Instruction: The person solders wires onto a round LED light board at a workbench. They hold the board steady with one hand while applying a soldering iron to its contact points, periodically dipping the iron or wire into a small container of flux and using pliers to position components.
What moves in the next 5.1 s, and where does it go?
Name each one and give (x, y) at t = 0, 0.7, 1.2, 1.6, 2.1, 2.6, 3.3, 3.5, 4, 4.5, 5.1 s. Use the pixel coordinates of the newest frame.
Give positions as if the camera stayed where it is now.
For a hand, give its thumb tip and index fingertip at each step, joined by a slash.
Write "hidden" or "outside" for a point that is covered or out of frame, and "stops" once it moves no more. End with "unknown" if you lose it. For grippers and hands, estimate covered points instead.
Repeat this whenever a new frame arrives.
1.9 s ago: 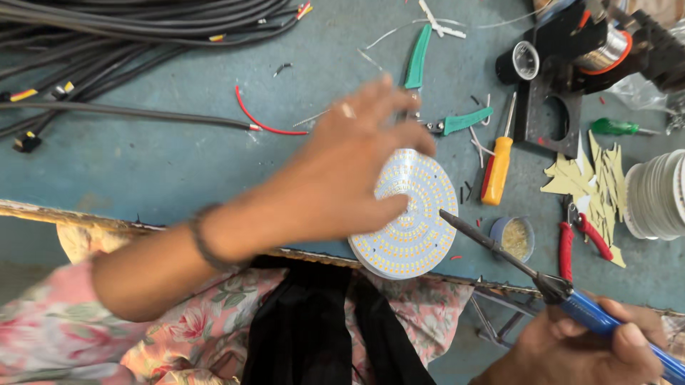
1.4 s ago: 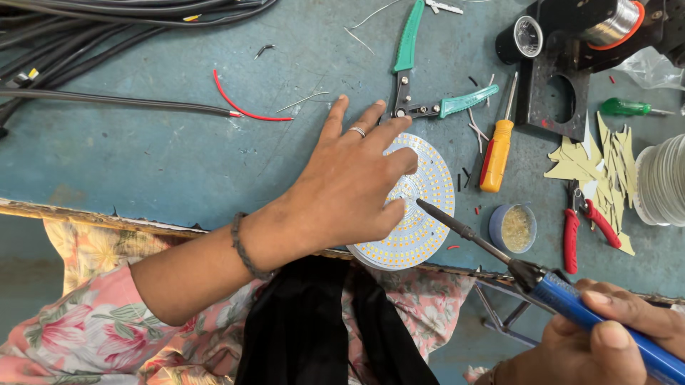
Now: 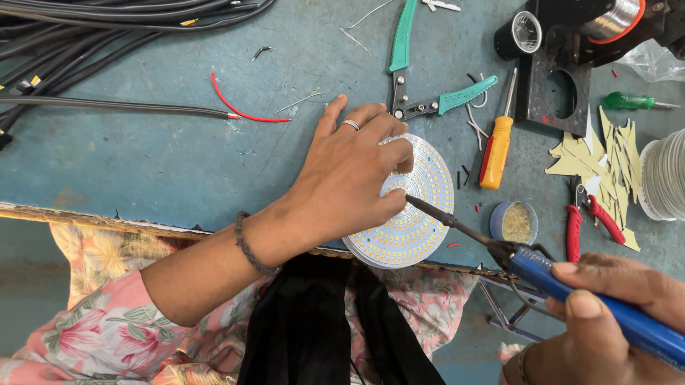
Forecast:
blue-handled soldering iron: (516, 258) (521, 250) outside outside hidden hidden hidden hidden hidden hidden hidden
red-handled cutting pliers: (585, 214) (585, 214) (585, 214) (585, 214) (585, 214) (582, 220) (447, 198) (435, 190) (425, 183) stops
left hand: (394, 189)/(396, 171) (391, 189)/(395, 172) (375, 193)/(389, 177) (368, 201)/(387, 183) (367, 212)/(391, 187) (378, 219)/(390, 198) (369, 233)/(374, 178) (362, 229)/(364, 173) (355, 227)/(354, 168) stops
right hand: (589, 286)/(583, 269) (619, 285)/(606, 281) outside outside (555, 231)/(637, 191) (564, 240)/(610, 217) (464, 230)/(439, 171) (456, 226)/(423, 167) (448, 220)/(415, 162) (455, 223)/(418, 163) (456, 227)/(412, 160)

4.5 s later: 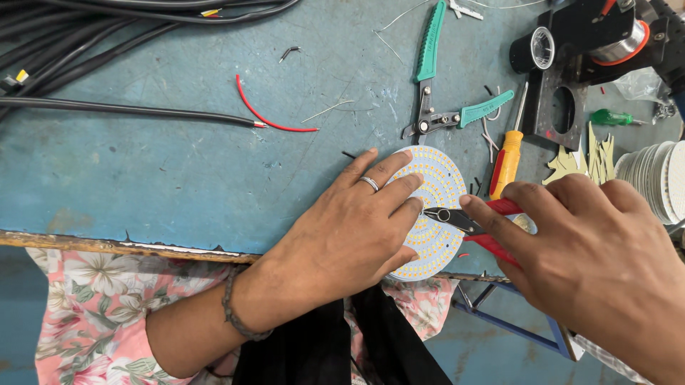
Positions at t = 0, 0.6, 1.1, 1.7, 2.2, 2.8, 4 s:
red-handled cutting pliers: (482, 224) (482, 222) (482, 221) (475, 226) (502, 241) (579, 274) (569, 227)
left hand: (412, 262)/(412, 204) (411, 259)/(411, 204) (411, 259)/(412, 203) (411, 259)/(417, 206) (423, 257)/(427, 218) (445, 236)/(447, 233) (451, 246)/(447, 237)
right hand: (502, 259)/(471, 201) (503, 262)/(465, 198) (502, 260)/(467, 197) (500, 254)/(473, 203) (505, 267)/(491, 210) (535, 277)/(556, 229) (520, 231)/(571, 186)

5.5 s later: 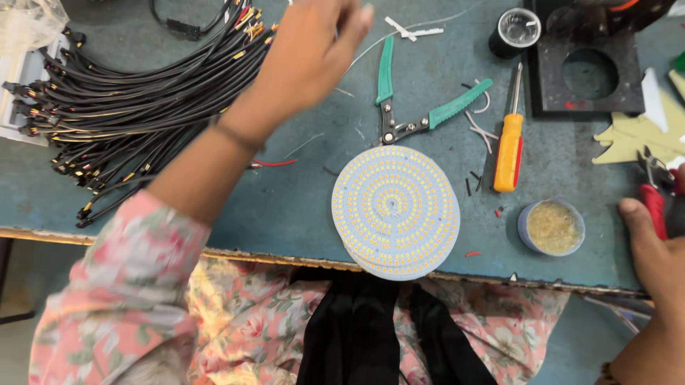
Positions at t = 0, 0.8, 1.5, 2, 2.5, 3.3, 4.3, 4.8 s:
red-handled cutting pliers: (661, 192) (639, 208) stops
small blue flux cup: (551, 228) (551, 228) (551, 228) (551, 228) (551, 228) (484, 257) (465, 288) (458, 291)
round LED board: (393, 204) (393, 204) (374, 232) (373, 242) stops
right hand: (629, 206)/(665, 195) (406, 284)/(412, 281) (415, 221)/(416, 221) (420, 284)/(428, 279) (440, 303)/(452, 297) (465, 284)/(590, 271) (445, 318)/(576, 363) (439, 327)/(571, 360)

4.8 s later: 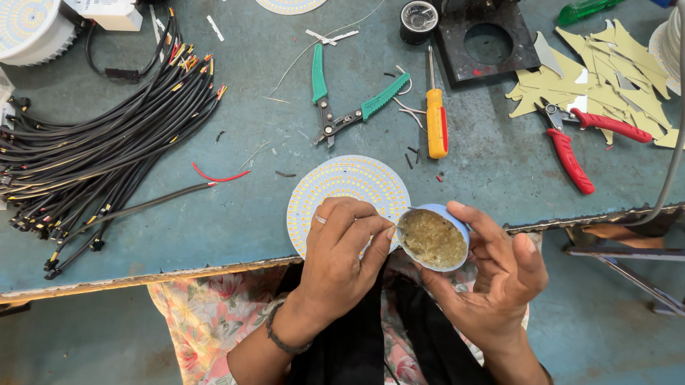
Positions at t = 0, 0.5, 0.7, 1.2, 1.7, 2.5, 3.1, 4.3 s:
small blue flux cup: (432, 237) (425, 242) (424, 246) (435, 237) (435, 238) (441, 242) (436, 241) (496, 161)
left hand: (391, 232)/(384, 224) (387, 228)/(381, 219) (388, 225)/(381, 215) (382, 228)/(380, 216) (386, 232)/(380, 223) (388, 232)/(383, 224) (389, 236)/(386, 227) (329, 207)/(326, 199)
right hand: (417, 264)/(515, 237) (413, 272)/(505, 238) (413, 276)/(503, 236) (422, 268)/(527, 206) (421, 273)/(520, 186) (426, 277)/(525, 191) (426, 279)/(519, 183) (479, 181)/(557, 120)

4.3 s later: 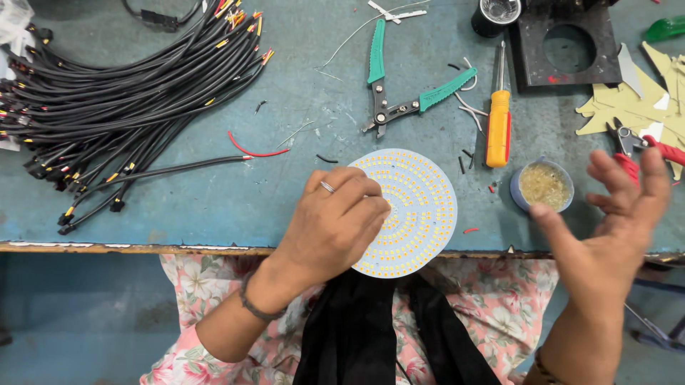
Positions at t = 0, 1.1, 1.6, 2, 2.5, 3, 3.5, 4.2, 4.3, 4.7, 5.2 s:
blue-handled soldering iron: hidden hidden hidden hidden (473, 96) (495, 95) (549, 225) (532, 242) stops
silver solder wire: (359, 29) (359, 29) (359, 29) (359, 29) (359, 29) (366, 20) (445, 67) stops
left hand: (381, 217)/(381, 209) (385, 225)/(383, 218) (396, 205)/(393, 197) (398, 201)/(394, 194) (316, 191)/(308, 184) (290, 51)/(292, 47) (357, 151)/(356, 148) (400, 165)/(397, 155) (398, 165)/(395, 155) (399, 164)/(396, 155) (404, 172)/(401, 162)

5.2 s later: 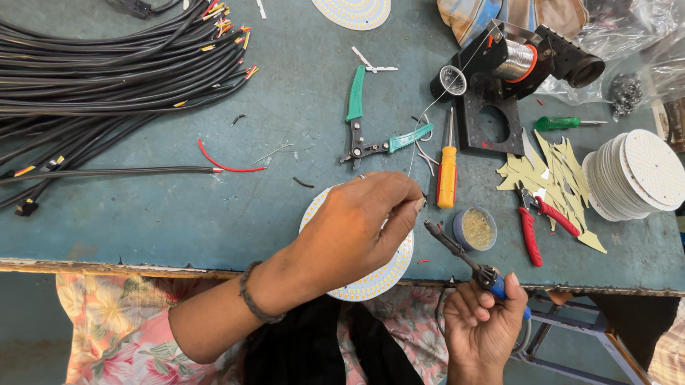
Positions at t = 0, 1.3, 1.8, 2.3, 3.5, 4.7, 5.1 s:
blue-handled soldering iron: (487, 277) (501, 279) (504, 284) (504, 282) (485, 278) (493, 265) (489, 266)
silver solder wire: (418, 124) (379, 98) (361, 105) stops
left hand: (415, 209)/(413, 200) (329, 173)/(324, 166) (368, 232)/(366, 224) (374, 231)/(374, 223) (360, 241)/(368, 215) (369, 252)/(370, 218) (377, 262)/(371, 220)
right hand: (516, 275)/(494, 284) (535, 283)/(506, 286) (540, 291)/(519, 302) (538, 289)/(521, 294) (531, 294)/(526, 291) (540, 279)/(537, 274) (534, 281)/(533, 274)

